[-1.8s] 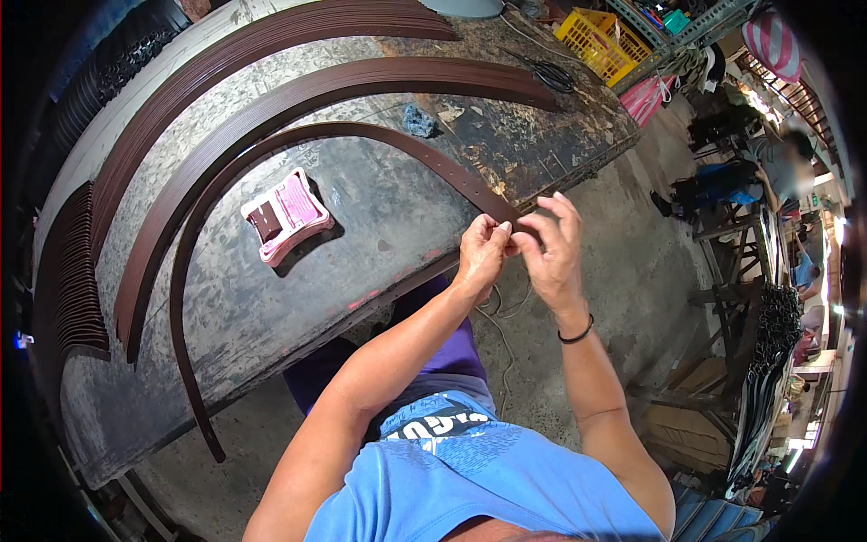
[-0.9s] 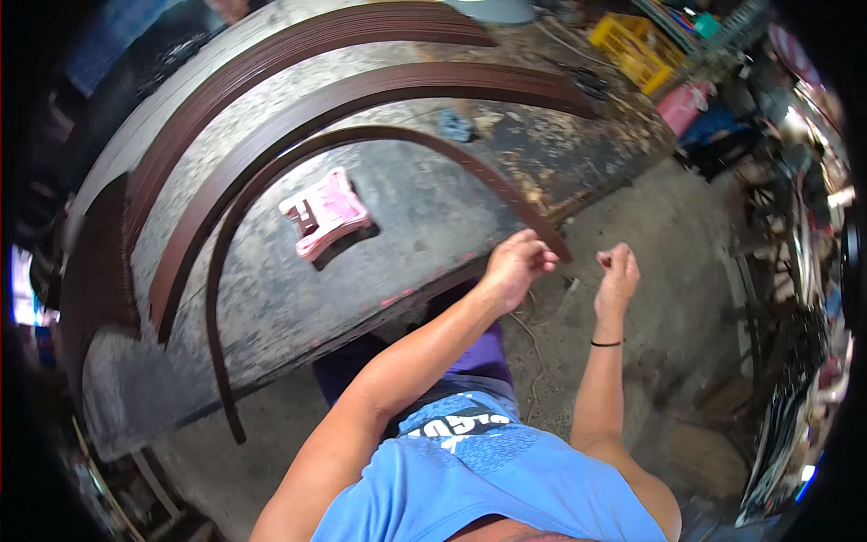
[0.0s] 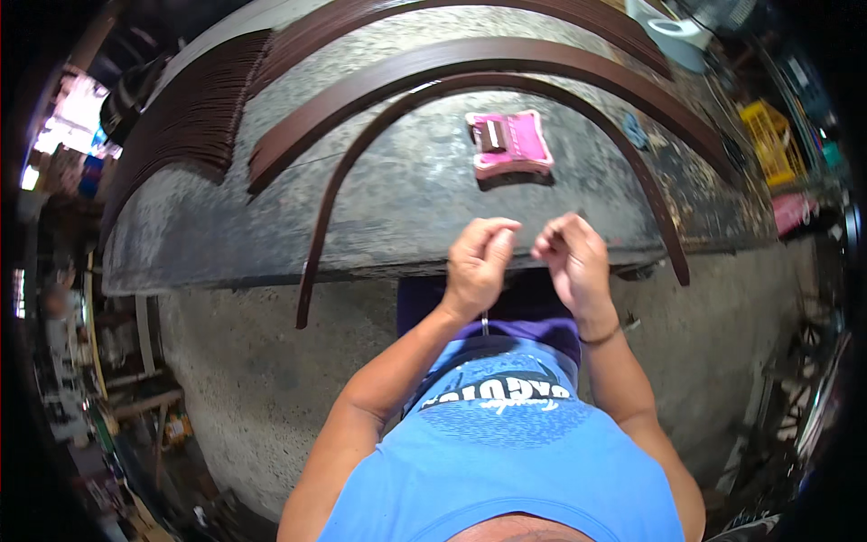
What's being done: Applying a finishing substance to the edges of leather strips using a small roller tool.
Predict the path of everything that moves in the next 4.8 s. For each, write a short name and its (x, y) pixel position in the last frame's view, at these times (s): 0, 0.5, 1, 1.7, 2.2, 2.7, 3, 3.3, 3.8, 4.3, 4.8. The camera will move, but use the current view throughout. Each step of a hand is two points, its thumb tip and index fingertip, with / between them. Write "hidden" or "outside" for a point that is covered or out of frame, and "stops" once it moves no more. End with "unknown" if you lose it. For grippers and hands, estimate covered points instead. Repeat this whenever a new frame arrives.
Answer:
brown leather belt strip: (480, 81) (480, 81) (480, 81) (480, 81) (505, 90) (489, 63) (467, 45) (463, 43) (487, 24) (479, 19) (476, 16)
left hand: (510, 235)/(517, 228) (505, 203)/(510, 197) (490, 248)/(477, 252) (336, 227)/(303, 203) (323, 225)/(312, 216) (229, 112)/(231, 102) (248, 75)/(252, 69) (261, 67)/(264, 62) (296, 68)/(292, 62) (313, 65)/(309, 60) (317, 63)/(313, 59)
right hand: (574, 218)/(559, 233) (577, 201)/(528, 201) (601, 244)/(599, 249) (658, 218)/(683, 151) (660, 203)/(666, 144) (722, 117)/(700, 60) (716, 89)/(689, 35) (698, 76)/(670, 28) (662, 65)/(647, 23) (646, 66)/(634, 25) (639, 62)/(630, 24)

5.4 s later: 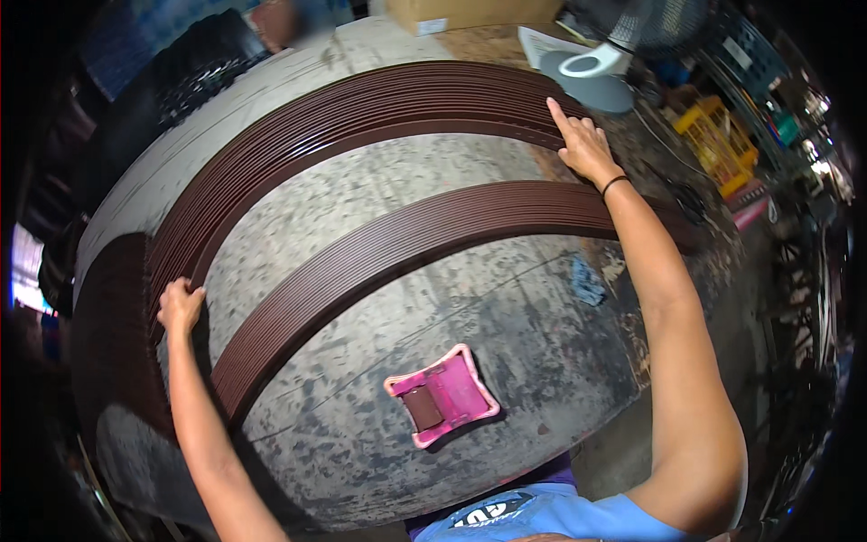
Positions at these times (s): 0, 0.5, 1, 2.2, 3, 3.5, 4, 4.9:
brown leather belt strip: (363, 135) (389, 134) (414, 129) (278, 184) (339, 236) stops
left hand: (202, 292)/(189, 286) (199, 302)/(182, 300) (197, 302)/(180, 299) (193, 298)/(181, 298) (208, 326)/(176, 319) (214, 316)/(181, 309) (221, 314)/(181, 311) (400, 438)/(374, 409)
right hand: (571, 150)/(553, 102) (603, 155)/(583, 113) (623, 171)/(629, 119) (646, 257)/(646, 238) (602, 312)/(609, 292) (606, 307)/(615, 285) (621, 293)/(628, 272) (613, 303)/(617, 289)

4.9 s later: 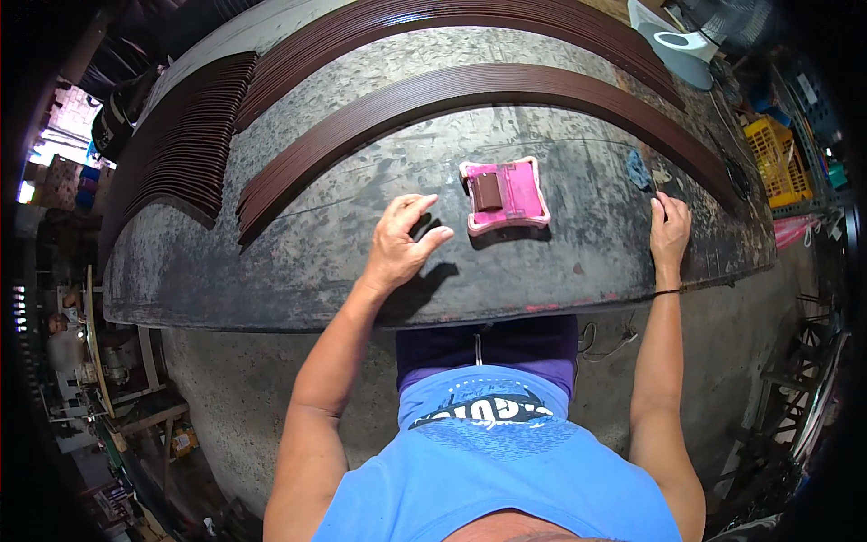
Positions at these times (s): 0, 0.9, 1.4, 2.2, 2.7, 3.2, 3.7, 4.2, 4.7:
left hand: (447, 233)/(433, 199) (470, 216)/(466, 207) (471, 215)/(467, 209) (471, 215)/(468, 211) (472, 214)/(468, 211) (472, 215)/(469, 210) (472, 215)/(469, 210) (457, 169)/(454, 160) (465, 170)/(465, 160)
right hand: (653, 203)/(658, 195) (541, 221)/(542, 206) (539, 223)/(542, 206) (538, 225)/(542, 207) (539, 226)/(541, 208) (540, 227)/(542, 208) (540, 228)/(542, 207) (544, 171)/(535, 161) (539, 170)/(529, 159)

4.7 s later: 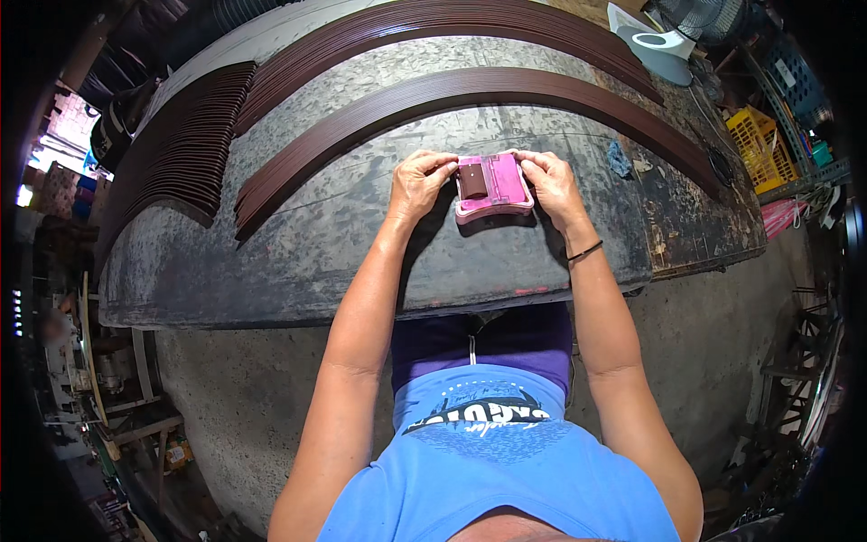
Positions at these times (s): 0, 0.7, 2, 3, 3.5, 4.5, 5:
brown leather belt strip: hidden hidden hidden (440, 108) (419, 96) (604, 354) (466, 302)
left hand: (453, 165)/(453, 157) (453, 165)/(453, 159) (454, 166)/(456, 160) (370, 159)/(345, 141) (337, 135)/(341, 128) (453, 363)/(435, 303) (362, 206)/(365, 188)
right hand: (523, 163)/(514, 154) (523, 165)/(512, 157) (523, 166)/(515, 158) (607, 162)/(597, 176) (583, 164)/(561, 169) (784, 302)/(733, 225) (471, 334)/(494, 300)

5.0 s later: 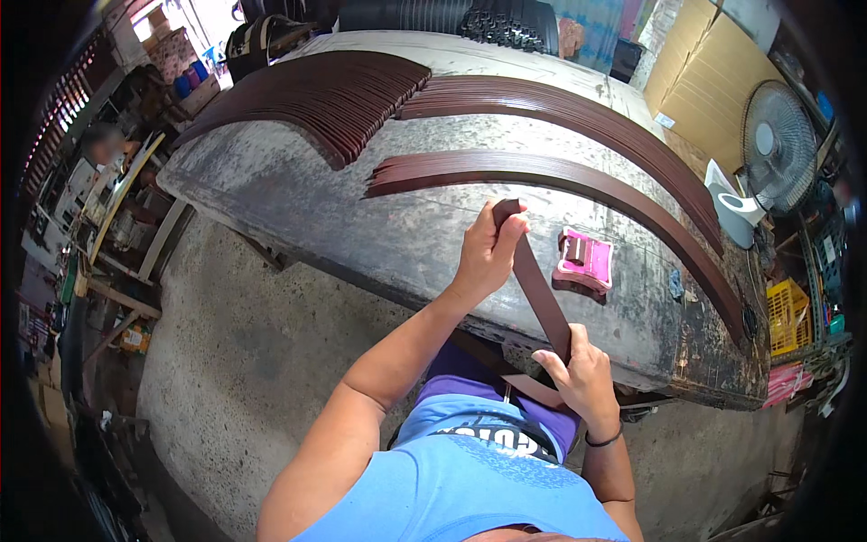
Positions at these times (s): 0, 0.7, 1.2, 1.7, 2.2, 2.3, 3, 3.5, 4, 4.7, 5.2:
brown leather belt strip: (553, 322) (577, 334) (732, 369) (713, 337) (675, 341) (670, 331) (697, 282) (694, 286) (698, 286) (681, 308) (663, 299)
left hand: (520, 218)/(521, 209) (508, 214)/(511, 201) (424, 198)/(427, 173) (514, 254)/(510, 228) (560, 251)/(559, 230) (560, 239)/(561, 219) (578, 245)/(574, 239) (578, 247)/(573, 242) (582, 247)/(578, 240) (559, 240)/(555, 235) (533, 227)/(528, 221)
right hand: (540, 353)/(565, 335) (573, 364)/(591, 337) (782, 410)/(794, 389) (758, 359)/(763, 347) (615, 338)/(646, 305) (613, 321)/(638, 295) (675, 264)/(673, 253) (670, 265)/(666, 257) (674, 267)/(669, 257) (645, 276)/(640, 265) (618, 270)/(612, 256)

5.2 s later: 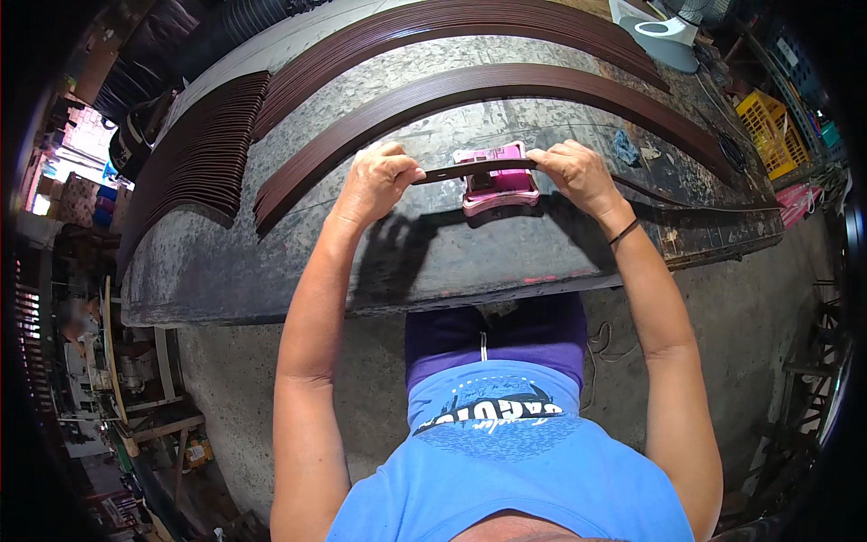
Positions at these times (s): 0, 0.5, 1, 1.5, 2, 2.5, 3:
brown leather belt strip: (616, 179) (578, 173) (560, 176) (514, 166) (449, 169) (368, 184) (302, 216)
left hand: (421, 174)/(414, 170) (461, 175)/(447, 162) (450, 172)/(442, 170) (366, 185)/(358, 184) (279, 205)/(272, 202) (204, 238)/(201, 237) (152, 298)/(148, 299)
right hand: (547, 166)/(532, 156) (508, 164)/(494, 158) (505, 172)/(483, 155) (512, 171)/(489, 153) (520, 171)/(494, 151) stops

